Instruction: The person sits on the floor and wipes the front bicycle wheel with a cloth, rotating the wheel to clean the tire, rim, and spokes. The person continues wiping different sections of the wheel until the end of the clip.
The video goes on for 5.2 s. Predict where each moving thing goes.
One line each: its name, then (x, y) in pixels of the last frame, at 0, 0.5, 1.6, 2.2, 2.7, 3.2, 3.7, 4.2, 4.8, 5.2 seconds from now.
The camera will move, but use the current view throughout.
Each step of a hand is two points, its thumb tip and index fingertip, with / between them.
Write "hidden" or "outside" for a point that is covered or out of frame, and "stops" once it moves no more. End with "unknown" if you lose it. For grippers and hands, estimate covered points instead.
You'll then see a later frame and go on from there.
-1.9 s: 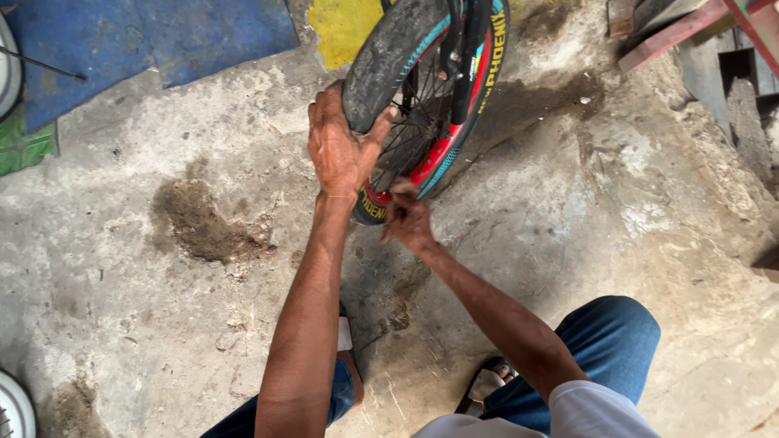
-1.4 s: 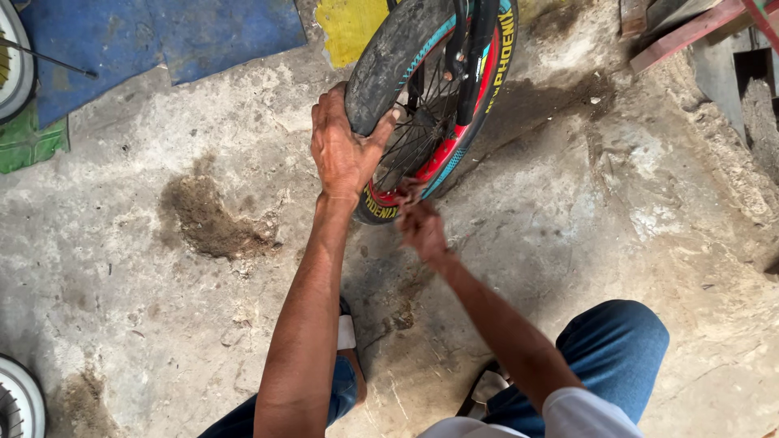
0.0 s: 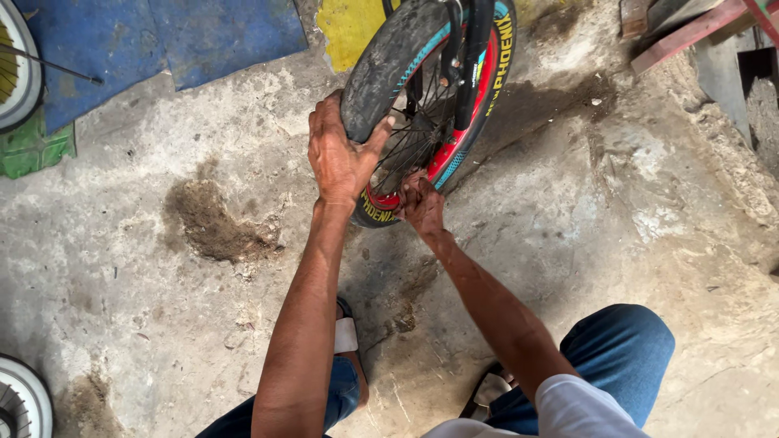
small pinkish cloth: (409, 187) (428, 173) (441, 169) (422, 193) (472, 115) (475, 104) (483, 159) (453, 150) (447, 158) (437, 169)
left hand: (389, 123)/(346, 93) (390, 123)/(346, 92) (388, 122)/(346, 92) (386, 122)/(346, 91) (391, 124)/(326, 88) (384, 178)/(342, 161) (377, 148)/(339, 133) stops
right hand: (404, 172)/(405, 181) (425, 140)/(426, 141) (438, 142)/(437, 139) (415, 182)/(408, 173) (459, 89)/(475, 81) (447, 86)/(464, 65) (490, 121)/(484, 110) (461, 115)/(473, 95) (439, 129)/(439, 120) (432, 143)/(434, 138)

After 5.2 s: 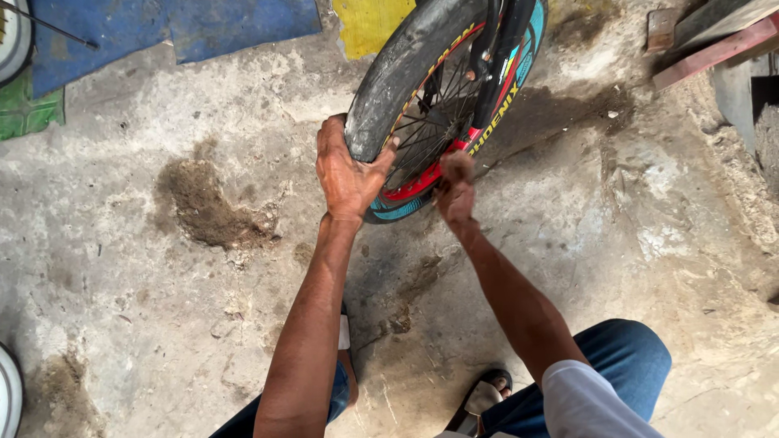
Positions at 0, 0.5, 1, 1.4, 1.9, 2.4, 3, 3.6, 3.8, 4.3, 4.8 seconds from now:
small pinkish cloth: (452, 170) (441, 178) (426, 194) (401, 233) (408, 192) (439, 172) (446, 191) (446, 175) (436, 170) (431, 177) (417, 178)
right hand: (449, 143)/(451, 137) (445, 150)/(440, 157) (423, 171)/(419, 170) (399, 197)/(391, 192) (421, 152)/(422, 163) (443, 147)/(440, 146) (428, 169)/(434, 166) (452, 146)/(443, 134) (451, 137)/(451, 145) (434, 158)/(436, 162) (431, 160)/(422, 171)

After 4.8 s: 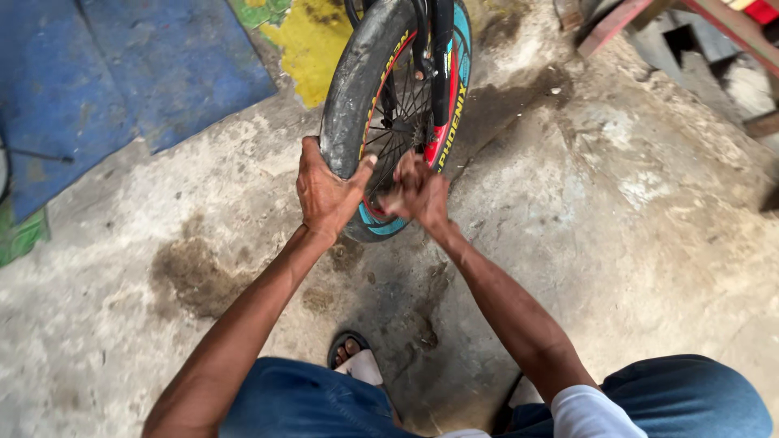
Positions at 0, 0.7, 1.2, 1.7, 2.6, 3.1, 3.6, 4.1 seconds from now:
small pinkish cloth: (399, 190) (411, 146) (420, 148) (421, 166) (448, 124) (444, 116) (465, 121) (437, 168)
left hand: (370, 159)/(328, 147) (377, 167)/(337, 142) (371, 163)/(333, 145) (371, 163)/(332, 143) (386, 214)/(334, 192) (371, 201)/(327, 183) (359, 178)/(319, 157) (360, 178)/(320, 155)
right hand: (407, 169)/(402, 183) (419, 156)/(416, 152) (426, 166)/(426, 134) (430, 156)/(428, 158) (442, 94)/(453, 65) (429, 81)/(446, 35) (462, 102)/(456, 101) (430, 185)/(427, 176)

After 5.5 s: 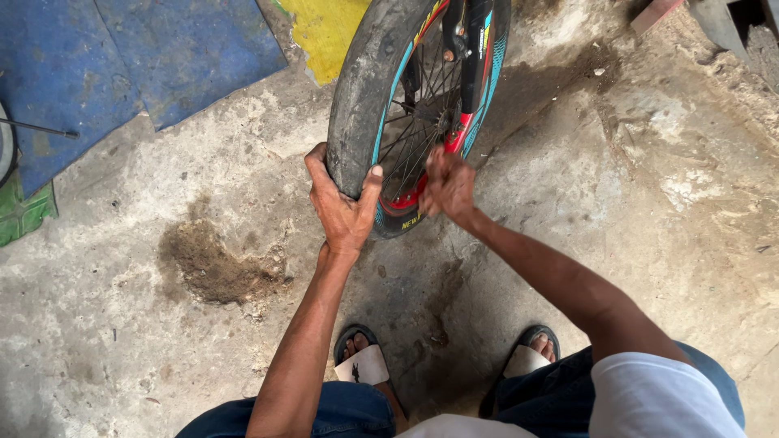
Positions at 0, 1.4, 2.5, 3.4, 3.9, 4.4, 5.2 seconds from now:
small pinkish cloth: (433, 183) (445, 159) (466, 139) (472, 146) (436, 146) (456, 139) (427, 114)
right hand: (431, 154)/(429, 170) (440, 141)/(437, 147) (459, 123)/(455, 146) (465, 116)/(457, 122) (444, 151)/(433, 134) (458, 140)/(445, 135) (440, 135)/(430, 105)

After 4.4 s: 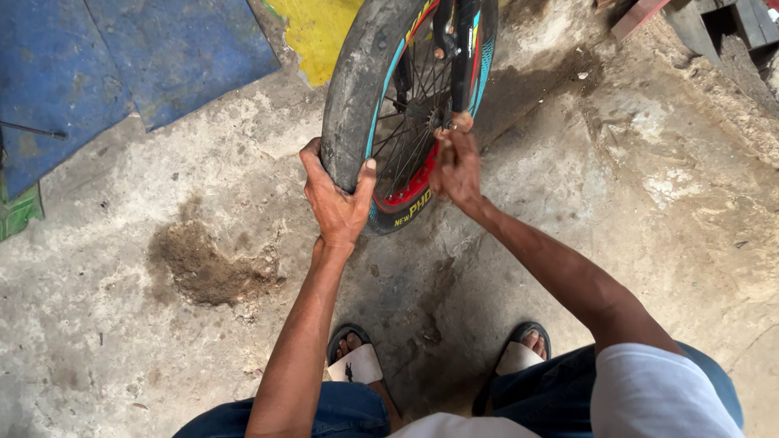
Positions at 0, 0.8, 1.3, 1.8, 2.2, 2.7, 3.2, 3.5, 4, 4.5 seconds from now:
bicycle front wheel with red rim: (409, 102) (408, 102) (408, 102) (408, 101) (407, 100) (403, 94) (397, 106) stops
small pinkish cloth: (447, 140) (418, 113) (389, 174) (387, 174) (423, 107) (456, 150) (479, 131) (472, 136) (472, 132) (466, 140)
left hand: (369, 162)/(325, 139) (370, 162)/(325, 138) (366, 162)/(324, 139) (367, 161)/(324, 139) (370, 161)/(324, 138) (375, 161)/(332, 137) (387, 162)/(338, 137) stops
right hand: (448, 140)/(435, 135) (431, 133)/(421, 105) (397, 196)/(366, 174) (398, 189)/(367, 178) (434, 122)/(427, 95) (433, 132)/(430, 125) (440, 122)/(439, 120) (442, 119)/(443, 119) (440, 117)/(444, 119) (444, 127)/(449, 133)

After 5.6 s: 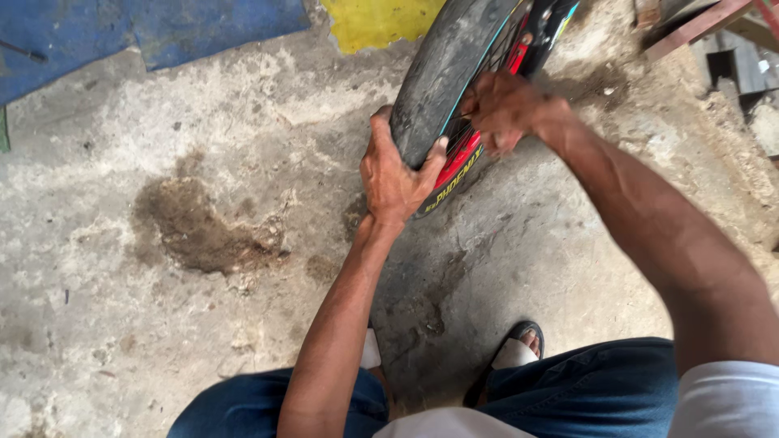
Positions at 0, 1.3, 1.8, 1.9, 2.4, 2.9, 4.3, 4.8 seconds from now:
small pinkish cloth: (500, 141) (500, 104) (509, 140) (507, 138) (514, 137) (511, 137) (516, 142) (517, 134)
left hand: (442, 141)/(394, 105) (449, 127)/(392, 88) (452, 133)/(405, 106) stops
right hand: (486, 121)/(483, 123) (509, 90)/(493, 83) (493, 114)/(480, 105) (485, 109)/(479, 103) (480, 123)/(484, 104) (491, 122)/(491, 114) (484, 117)/(481, 108) (490, 116)/(492, 114)

